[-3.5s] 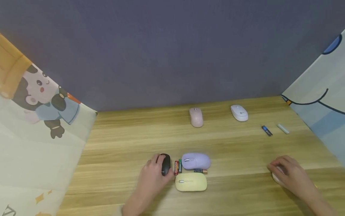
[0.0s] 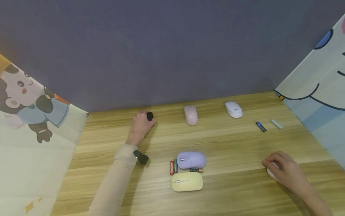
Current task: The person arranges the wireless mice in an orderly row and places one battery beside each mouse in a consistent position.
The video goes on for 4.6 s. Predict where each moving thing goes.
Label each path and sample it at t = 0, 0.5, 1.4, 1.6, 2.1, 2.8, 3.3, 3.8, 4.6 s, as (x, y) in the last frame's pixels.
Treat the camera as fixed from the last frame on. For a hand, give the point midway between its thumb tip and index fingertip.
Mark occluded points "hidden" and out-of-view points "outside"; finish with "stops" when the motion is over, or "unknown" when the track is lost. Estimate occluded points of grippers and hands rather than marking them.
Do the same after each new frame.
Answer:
left hand: (151, 118) (151, 117) (153, 115) (155, 116) (164, 127) (179, 150) (187, 165) (192, 174) (192, 175)
right hand: (268, 165) (268, 165) (268, 165) (268, 164) (270, 161) (275, 163) (274, 172) (277, 173) (274, 166)

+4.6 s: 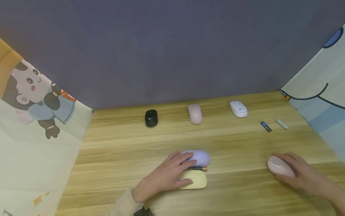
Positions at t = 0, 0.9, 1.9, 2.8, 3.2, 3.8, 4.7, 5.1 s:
large pink wireless mouse: (281, 167) (267, 145) (254, 134) stops
right hand: (279, 167) (267, 143) (253, 127) (251, 126) (251, 126) (251, 125) (240, 121) (226, 128)

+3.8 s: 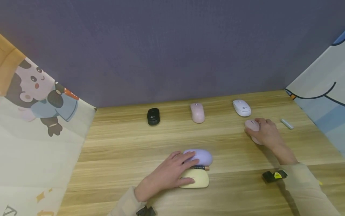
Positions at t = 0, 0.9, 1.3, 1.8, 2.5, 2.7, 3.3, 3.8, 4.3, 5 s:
purple wireless mouse: (198, 157) (198, 157) (198, 157) (198, 157) (197, 157) (197, 157) (197, 157) (197, 152) (199, 145) (205, 136)
left hand: (198, 173) (198, 176) (197, 178) (196, 183) stops
right hand: (255, 125) (243, 121) (229, 128) (210, 142) (197, 156) (196, 159) (195, 160) (195, 154) (197, 146) (205, 135)

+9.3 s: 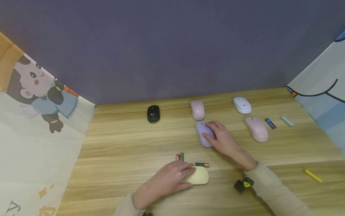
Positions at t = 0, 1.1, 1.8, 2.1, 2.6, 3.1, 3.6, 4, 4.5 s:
yellow wireless mouse: (193, 175) (193, 175) (193, 176) (193, 176) (194, 175) (189, 168) (175, 154) (162, 143) (157, 137)
left hand: (196, 180) (201, 178) (202, 179) (201, 179) (202, 179) (196, 171) (182, 155) (168, 144) (162, 138)
right hand: (206, 129) (240, 124) (252, 125) stops

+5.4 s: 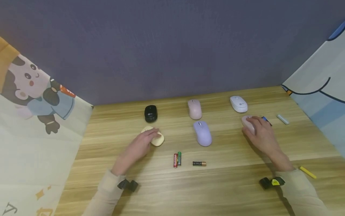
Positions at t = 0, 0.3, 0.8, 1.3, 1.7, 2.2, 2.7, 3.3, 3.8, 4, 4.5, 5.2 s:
right hand: (249, 125) (249, 124) (249, 124) (249, 124) (249, 124) (249, 124) (249, 124) (249, 124) (256, 122) (262, 120) (269, 119) (272, 121)

